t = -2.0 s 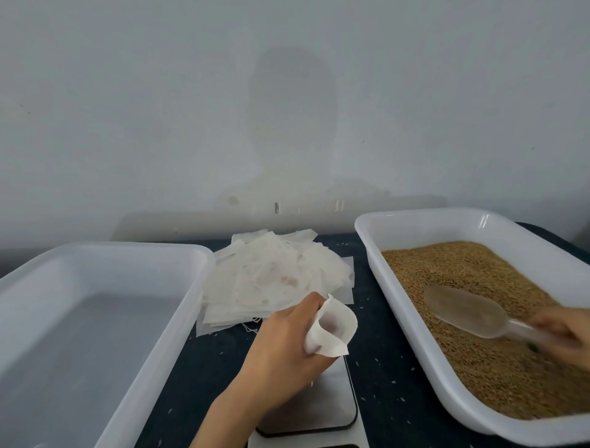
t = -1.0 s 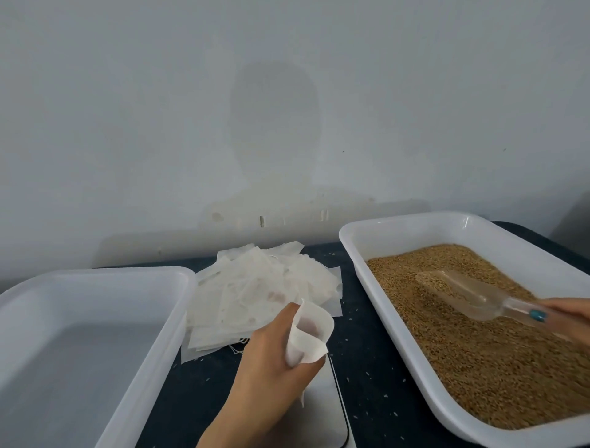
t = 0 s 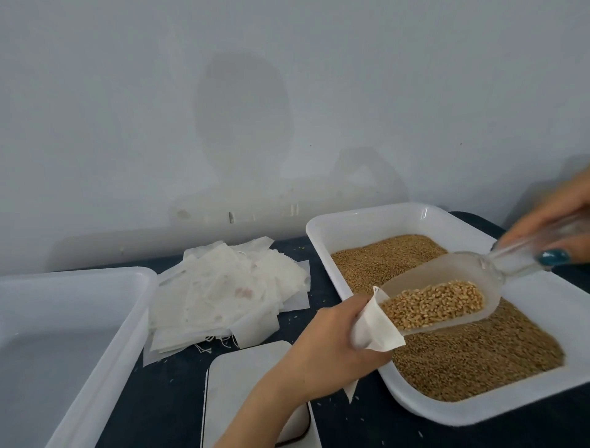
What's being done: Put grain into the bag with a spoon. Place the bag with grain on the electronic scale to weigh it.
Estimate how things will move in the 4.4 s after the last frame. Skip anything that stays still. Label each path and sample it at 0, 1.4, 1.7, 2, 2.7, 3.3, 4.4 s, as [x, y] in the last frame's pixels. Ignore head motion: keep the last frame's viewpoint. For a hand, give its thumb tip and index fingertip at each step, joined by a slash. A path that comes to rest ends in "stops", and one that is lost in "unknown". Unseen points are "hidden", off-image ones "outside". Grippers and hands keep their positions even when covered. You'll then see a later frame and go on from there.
small white drawstring bag: hidden hidden [292, 316] [268, 324] [253, 361] [250, 362] [102, 439]

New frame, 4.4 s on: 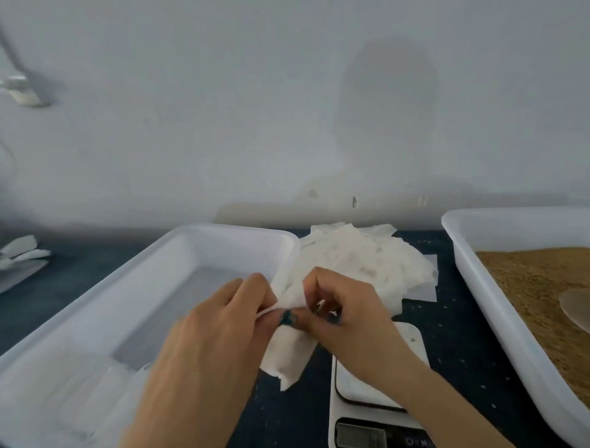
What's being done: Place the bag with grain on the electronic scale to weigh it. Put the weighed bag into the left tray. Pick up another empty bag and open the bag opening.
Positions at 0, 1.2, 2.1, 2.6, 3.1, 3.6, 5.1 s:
small white drawstring bag: [289, 340] hidden [147, 332] stops
small white drawstring bag: hidden hidden [398, 285] [398, 298] [425, 291] [433, 290] [402, 312]
left hand: [286, 302]/[264, 328] [225, 313]/[226, 292] [393, 290]/[394, 262] [379, 276]/[375, 261] [420, 304]/[416, 287] [421, 300]/[426, 277] [422, 324]/[402, 291]
right hand: [280, 314]/[296, 307] [287, 320]/[273, 315] [412, 288]/[401, 288] [414, 292]/[421, 279] [419, 291]/[405, 299] [422, 283]/[422, 307] [403, 308]/[408, 320]

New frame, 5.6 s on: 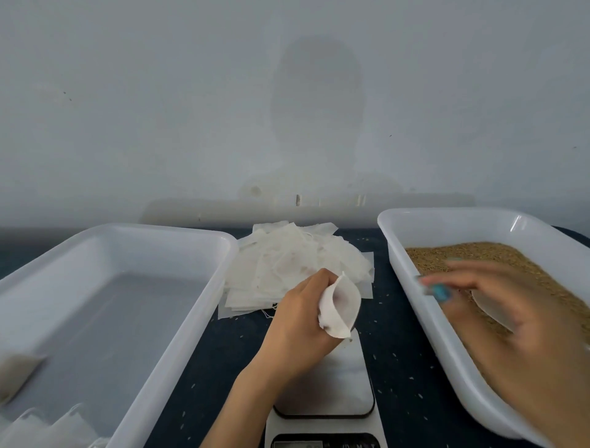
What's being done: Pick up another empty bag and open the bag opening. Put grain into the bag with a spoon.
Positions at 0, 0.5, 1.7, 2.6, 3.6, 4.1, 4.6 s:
clear plastic scoop: [493, 309] [531, 318] hidden hidden hidden [566, 324] [552, 323]
small white drawstring bag: [338, 309] [350, 315] hidden hidden hidden [426, 296] [386, 313]
left hand: [349, 324]/[339, 300] [354, 325]/[351, 310] unknown
right hand: [435, 290]/[418, 275] [562, 336]/[560, 325] unknown

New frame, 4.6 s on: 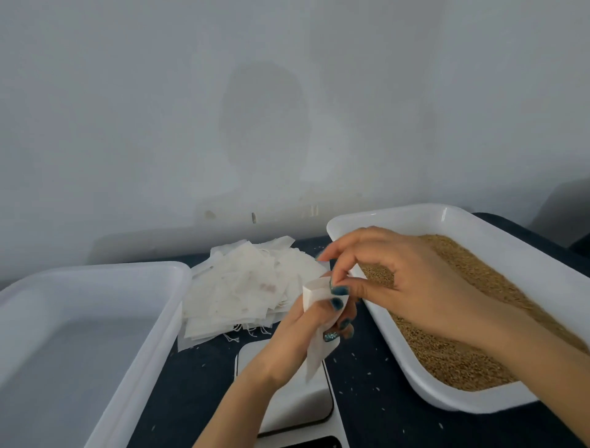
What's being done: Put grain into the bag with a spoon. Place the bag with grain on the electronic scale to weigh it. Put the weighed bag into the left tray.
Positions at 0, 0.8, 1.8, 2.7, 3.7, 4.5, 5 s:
clear plastic scoop: [468, 299] [437, 298] stops
small white drawstring bag: [321, 319] [283, 318] [284, 344] [287, 346] outside outside outside
left hand: [343, 302]/[351, 302] [283, 309]/[289, 300] [277, 324]/[270, 301] [285, 320]/[273, 304] outside [258, 293]/[256, 282] [252, 288]/[236, 272]
right hand: [335, 285]/[327, 284] [282, 296]/[287, 296] [312, 308]/[306, 292] [294, 322]/[295, 298] outside [279, 326]/[262, 325] [305, 329]/[284, 326]

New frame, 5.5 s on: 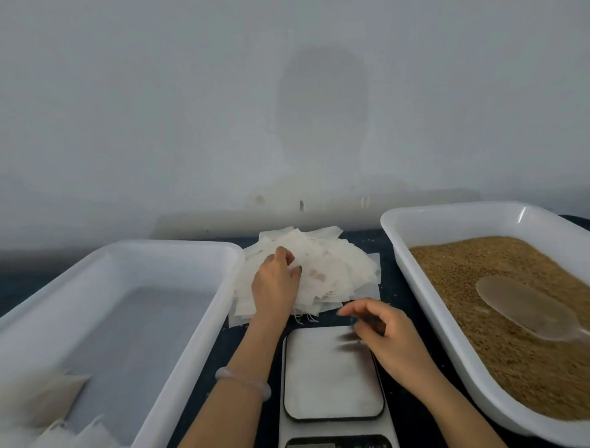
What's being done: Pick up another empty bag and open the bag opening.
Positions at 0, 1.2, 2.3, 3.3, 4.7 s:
small white drawstring bag: hidden [355, 305] [339, 313] [358, 345] [368, 343]
left hand: [295, 263]/[288, 260] [355, 320]/[353, 288] [338, 313]/[338, 309] [380, 371]/[367, 295] [385, 358]/[369, 327]
right hand: [355, 323]/[339, 315] [356, 305]/[347, 308] [346, 319]/[341, 318] [362, 336]/[376, 351] [370, 360]/[394, 368]

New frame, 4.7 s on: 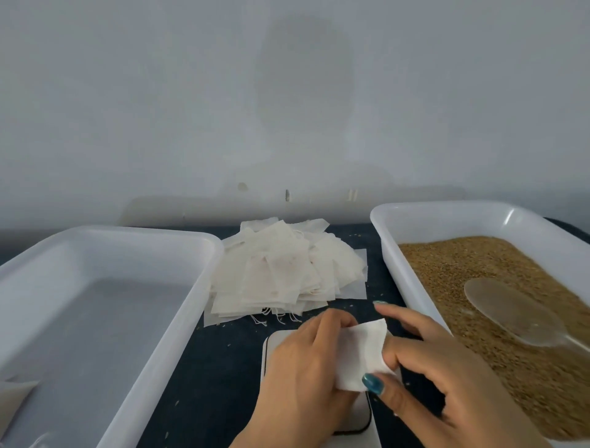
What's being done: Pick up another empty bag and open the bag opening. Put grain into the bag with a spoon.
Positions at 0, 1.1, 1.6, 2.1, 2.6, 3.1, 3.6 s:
clear plastic scoop: [527, 317] hidden [545, 308] [554, 362] [565, 361] outside [548, 360]
small white drawstring bag: [360, 356] [357, 355] [353, 356] [350, 356] [350, 358] [382, 345] [373, 352]
left hand: [377, 370]/[359, 333] [364, 379]/[357, 345] [359, 378]/[356, 349] [360, 382]/[358, 345] [359, 379]/[357, 354] [400, 372]/[420, 334] [387, 383]/[374, 351]

